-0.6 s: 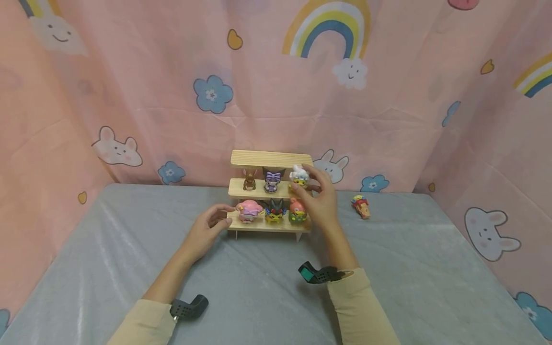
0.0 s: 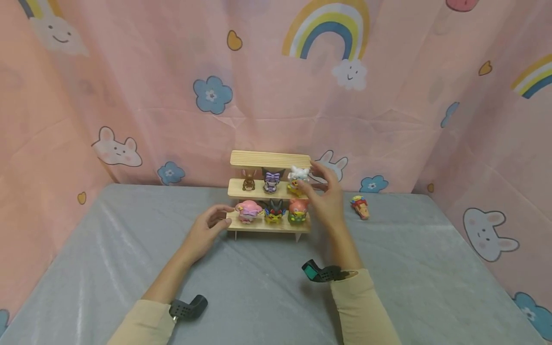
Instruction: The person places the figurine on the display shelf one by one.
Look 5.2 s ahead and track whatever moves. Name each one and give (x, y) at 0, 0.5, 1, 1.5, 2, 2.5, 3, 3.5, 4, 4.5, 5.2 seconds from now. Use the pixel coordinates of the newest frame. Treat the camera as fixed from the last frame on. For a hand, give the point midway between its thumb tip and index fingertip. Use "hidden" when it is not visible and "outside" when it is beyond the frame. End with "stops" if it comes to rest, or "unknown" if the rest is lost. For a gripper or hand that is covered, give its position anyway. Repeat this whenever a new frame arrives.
green alien ice cream cone figurine: (361, 207) (361, 207) (361, 207) (361, 207) (361, 207) (359, 204) (358, 201) (358, 202) (349, 202) (346, 202) (343, 199)
right hand: (312, 171) (321, 167) (325, 168) (346, 172) (354, 182) (357, 190) (361, 194) (362, 197) (355, 198) (351, 198) (348, 195)

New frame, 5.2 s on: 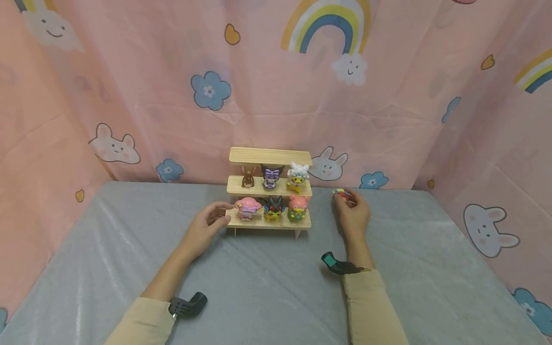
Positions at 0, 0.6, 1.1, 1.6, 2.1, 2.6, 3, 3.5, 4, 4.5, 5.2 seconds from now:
right hand: (348, 192) (346, 186) (343, 190) (341, 189) (341, 189) (343, 188) (341, 189) (339, 191) (336, 191) (336, 192) (340, 185)

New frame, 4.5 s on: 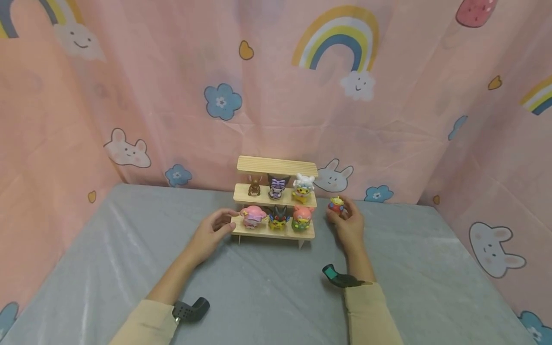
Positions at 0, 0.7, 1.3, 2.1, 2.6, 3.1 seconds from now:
green alien ice cream cone figurine: (337, 206) (342, 201) (345, 190) (315, 160) (294, 142) (287, 146)
right hand: (340, 202) (345, 196) (347, 183) (315, 154) (294, 141) (288, 147)

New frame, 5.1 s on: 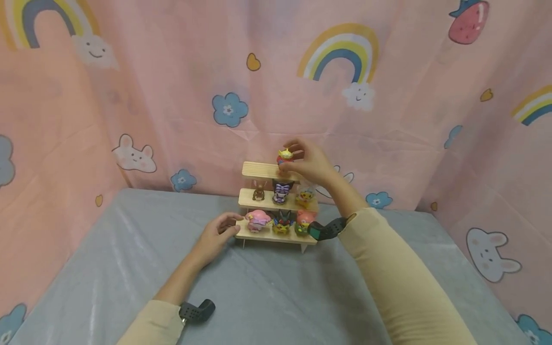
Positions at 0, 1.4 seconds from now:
right hand: (290, 157) (339, 208)

